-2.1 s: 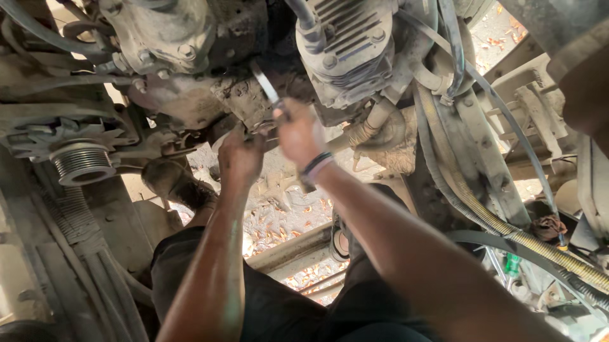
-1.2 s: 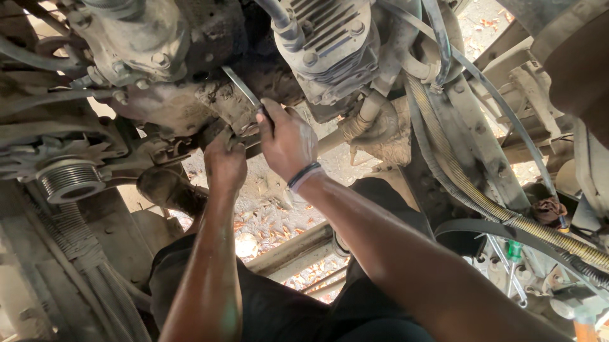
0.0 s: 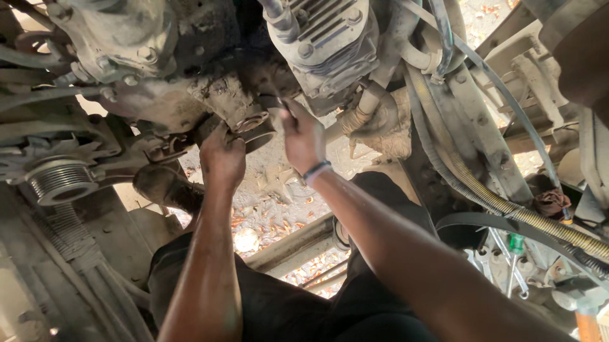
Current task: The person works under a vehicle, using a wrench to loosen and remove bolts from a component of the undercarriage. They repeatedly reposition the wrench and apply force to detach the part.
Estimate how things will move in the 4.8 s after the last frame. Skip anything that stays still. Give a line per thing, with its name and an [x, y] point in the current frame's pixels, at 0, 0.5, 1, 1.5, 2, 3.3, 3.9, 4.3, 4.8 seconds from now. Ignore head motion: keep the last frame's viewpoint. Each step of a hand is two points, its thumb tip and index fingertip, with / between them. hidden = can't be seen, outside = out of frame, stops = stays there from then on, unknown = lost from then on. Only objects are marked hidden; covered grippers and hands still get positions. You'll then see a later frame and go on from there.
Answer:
thin metal blade tool with purple handle: [283, 103] [289, 98] [280, 66] [265, 60] [272, 66] [268, 81] [240, 53] [240, 51] [242, 68]
left hand: [235, 149]/[221, 129] [237, 142]/[231, 124] [235, 143]/[228, 123] [238, 144]/[228, 125] [238, 149]/[228, 125] [240, 140]/[234, 123] [250, 144]/[240, 132] [248, 140]/[239, 133] [242, 139]/[232, 131]
right hand: [287, 118]/[288, 105] [295, 115]/[296, 105] [284, 73]/[284, 69] [271, 73]/[268, 76] [277, 87]/[279, 87] [255, 92]/[259, 90] [207, 49]/[225, 61] [205, 51]/[221, 67] [208, 67]/[206, 87]

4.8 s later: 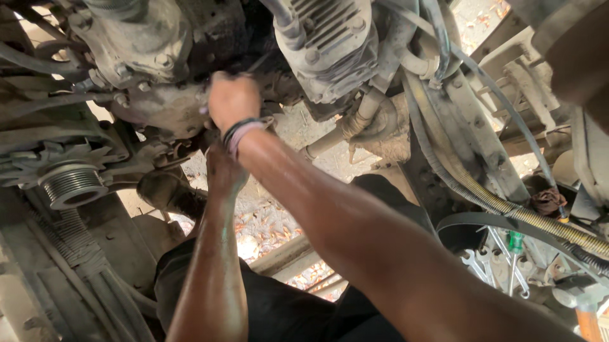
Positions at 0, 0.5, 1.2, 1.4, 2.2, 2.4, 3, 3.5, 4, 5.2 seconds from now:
thin metal blade tool with purple handle: [249, 72] [234, 73] [270, 85] [252, 61] [251, 88] [256, 86] [255, 104] [206, 83] [226, 78] [208, 95]
left hand: [248, 141]/[238, 133] [250, 147]/[243, 133] [241, 146]/[237, 126] [241, 144]/[237, 125] [241, 146]/[234, 124] [241, 146]/[235, 126] [255, 136]/[248, 122] [200, 103]/[192, 91] [220, 94]/[216, 94] [202, 110]/[200, 116]
right hand: [217, 71]/[213, 90] [200, 79]/[219, 82] [274, 106]/[272, 96] [260, 72]/[260, 65] [255, 92]/[268, 93] [263, 87]/[274, 89] [258, 112]/[263, 120] [250, 113]/[257, 131] [236, 128]/[231, 141] [229, 114]/[236, 136]

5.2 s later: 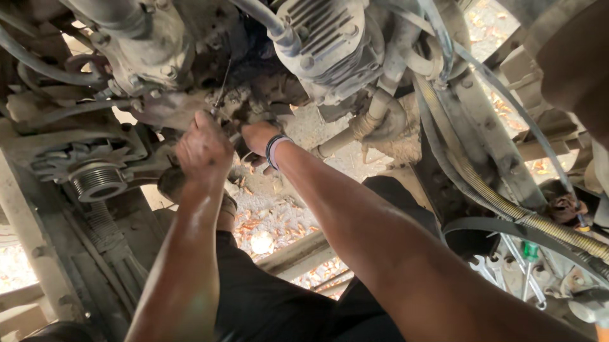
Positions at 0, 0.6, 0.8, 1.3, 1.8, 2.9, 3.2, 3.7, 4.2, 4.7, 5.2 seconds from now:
thin metal blade tool with purple handle: [216, 105] [206, 96] [238, 103] [233, 88] [205, 90] [199, 104] [211, 94] [209, 115] [230, 84] [213, 105] [209, 106]
left hand: [211, 119]/[209, 124] [202, 104]/[202, 117] [225, 122]/[222, 122] [223, 106]/[218, 104] [200, 105]/[200, 116] [190, 116]/[192, 127] [202, 108]/[203, 109] [201, 123]/[199, 122] [222, 98]/[225, 107] [209, 115]/[207, 116] [199, 115]/[214, 128]
right hand: [236, 121]/[243, 142] [247, 134]/[244, 146] [242, 128]/[243, 146] [242, 136]/[244, 150] [237, 126]/[244, 145] [238, 130]/[243, 146] [240, 130]/[244, 144] [236, 125]/[241, 145] [238, 131]/[238, 151] [236, 124]/[238, 149] [236, 125]/[239, 144]

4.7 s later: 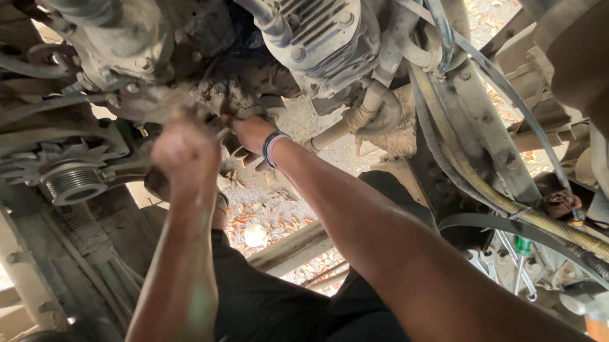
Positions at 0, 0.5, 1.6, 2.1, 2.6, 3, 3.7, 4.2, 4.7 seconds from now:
thin metal blade tool with purple handle: [198, 97] [193, 98] [189, 97] [193, 99] [186, 102] [195, 90] [174, 117] [194, 118] [201, 123]
left hand: [193, 107]/[192, 109] [182, 108]/[200, 121] [184, 108]/[188, 111] [189, 106]/[191, 112] [178, 111]/[183, 118] [185, 95]/[185, 100] [161, 129]/[164, 132] [187, 125]/[184, 128] [211, 141]/[220, 149]

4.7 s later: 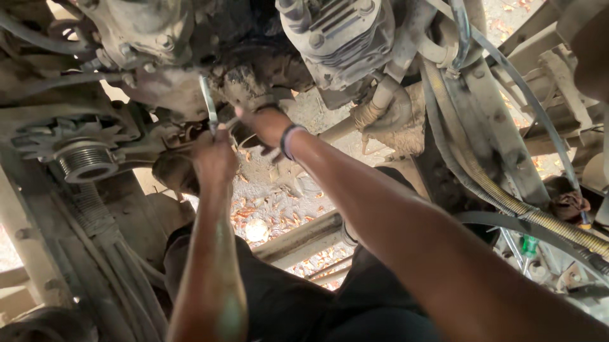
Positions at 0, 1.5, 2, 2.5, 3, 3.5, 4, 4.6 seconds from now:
thin metal blade tool with purple handle: [212, 114] [248, 70] [256, 55] [254, 42] [256, 53] [261, 49] [248, 62] [226, 65]
left hand: [221, 133]/[229, 142] [255, 117]/[250, 117] [253, 113]/[256, 115] [250, 116]/[258, 119] [251, 111]/[254, 112] [251, 118]/[253, 118] [255, 111]/[248, 119] [253, 115]/[254, 124]
right hand: [238, 110]/[242, 130] [275, 75]/[268, 71] [280, 61]/[279, 60] [282, 47]/[276, 49] [278, 56]/[273, 53] [281, 45]/[278, 49] [271, 60]/[262, 53] [253, 75]/[249, 70]

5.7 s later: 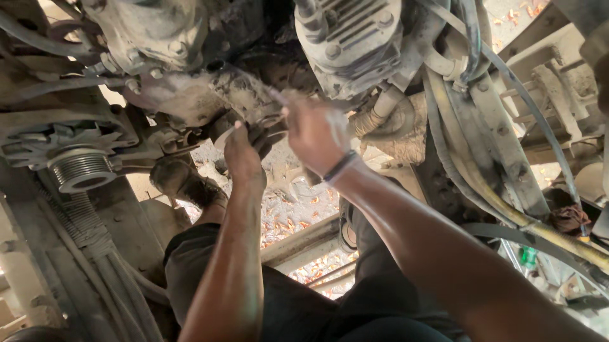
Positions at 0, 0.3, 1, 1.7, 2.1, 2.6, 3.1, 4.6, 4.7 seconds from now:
thin metal blade tool with purple handle: [271, 92] [276, 93] [271, 80] [265, 85] [266, 88] [259, 87] [257, 82] [242, 93] [242, 95]
left hand: [236, 121]/[251, 118] [232, 119]/[253, 120] [252, 121]/[260, 123] [253, 119]/[261, 126] [255, 119]/[260, 122] [255, 120]/[262, 123] [255, 119]/[257, 118] [252, 123]/[255, 126] [252, 125]/[255, 123]
right hand: [290, 110]/[282, 100] [295, 104]/[283, 96] [293, 83]/[283, 80] [279, 87]/[279, 90] [279, 84]/[281, 84] [285, 87]/[283, 76] [273, 86]/[276, 82] [263, 107]/[258, 94] [263, 107]/[259, 92]

